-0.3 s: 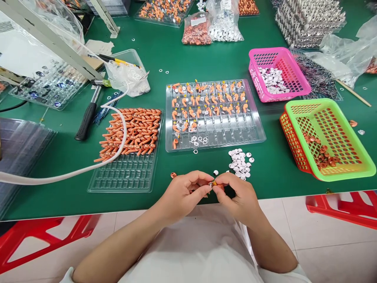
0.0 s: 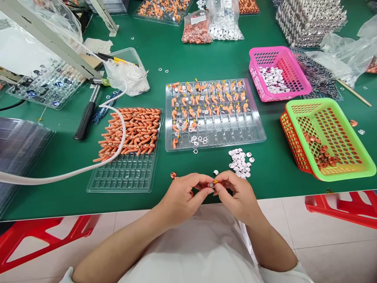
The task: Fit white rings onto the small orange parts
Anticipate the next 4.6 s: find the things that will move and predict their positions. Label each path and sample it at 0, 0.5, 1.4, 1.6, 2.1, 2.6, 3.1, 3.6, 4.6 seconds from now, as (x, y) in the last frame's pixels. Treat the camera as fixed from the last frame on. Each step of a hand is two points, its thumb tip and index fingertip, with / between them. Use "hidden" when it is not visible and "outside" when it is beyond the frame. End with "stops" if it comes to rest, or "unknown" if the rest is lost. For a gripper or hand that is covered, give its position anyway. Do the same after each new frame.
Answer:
left hand: (210, 188)/(215, 185) (210, 187)/(214, 184) (207, 187)/(215, 183) (208, 187)/(214, 183) (208, 185)/(213, 180) (208, 183)/(211, 178) (210, 184)/(217, 180) (208, 184)/(216, 177) (204, 184)/(214, 178)
right hand: (217, 185)/(215, 187) (219, 181)/(214, 184) (213, 185)/(216, 187) (214, 185)/(216, 186) (214, 183)/(216, 186) (214, 182)/(218, 186) (215, 182)/(218, 186) (215, 181)/(210, 185) (214, 180)/(207, 186)

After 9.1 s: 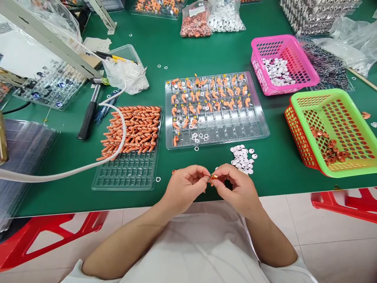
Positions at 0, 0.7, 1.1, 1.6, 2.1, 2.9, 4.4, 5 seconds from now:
left hand: (209, 180)/(211, 179) (211, 179)/(212, 178) (210, 183)/(216, 176) (207, 184)/(220, 178) (213, 194)/(216, 186) (213, 182)/(216, 178) (216, 178)/(218, 177) (215, 185)/(217, 181)
right hand: (215, 181)/(214, 180) (215, 179)/(214, 175) (223, 178)/(218, 175) (218, 183)/(215, 185) (216, 191)/(213, 194) (216, 179)/(212, 181) (219, 179)/(217, 179) (215, 182)/(221, 184)

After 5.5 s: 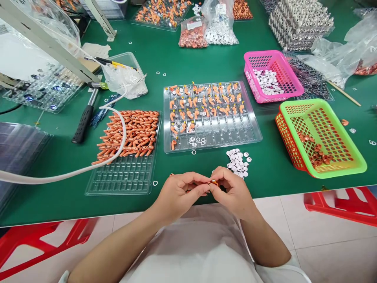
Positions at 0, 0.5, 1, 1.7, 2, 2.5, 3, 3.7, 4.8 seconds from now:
left hand: (210, 188)/(213, 185) (214, 187)/(216, 185) (210, 186)/(213, 188) (210, 183)/(216, 175) (216, 194)/(221, 186) (217, 191)/(218, 187) (215, 188)/(218, 187) (216, 177)/(219, 171) (215, 176)/(216, 173)
right hand: (211, 187)/(213, 187) (218, 185)/(216, 181) (217, 189)/(215, 181) (219, 187)/(219, 184) (219, 187)/(220, 185) (222, 192)/(214, 183) (219, 189)/(212, 188) (220, 176)/(216, 176) (218, 183)/(214, 183)

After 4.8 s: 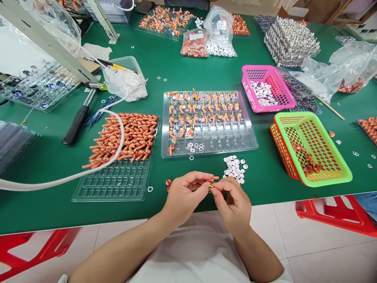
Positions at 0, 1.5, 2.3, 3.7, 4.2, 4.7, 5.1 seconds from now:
left hand: (213, 183)/(214, 179) (213, 190)/(222, 185) (211, 191)/(215, 190) (205, 185)/(209, 181) (209, 186)/(212, 183) stops
right hand: (215, 189)/(212, 189) (219, 190)/(216, 194) (216, 190)/(216, 194) (212, 198)/(212, 193) (215, 194)/(209, 190) (213, 193)/(210, 190) (214, 189)/(213, 187)

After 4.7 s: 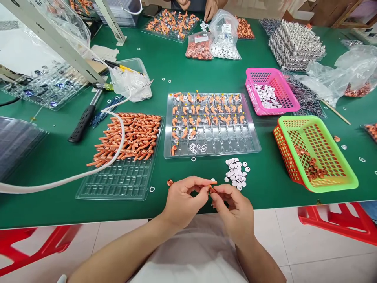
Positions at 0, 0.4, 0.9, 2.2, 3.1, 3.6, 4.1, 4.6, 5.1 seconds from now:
left hand: (208, 188)/(214, 185) (209, 186)/(216, 184) (206, 188)/(215, 187) (208, 196)/(214, 195) (205, 195)/(213, 198) (205, 196)/(213, 198) (207, 194)/(211, 195) (213, 196)/(213, 194) (214, 193)/(212, 190)

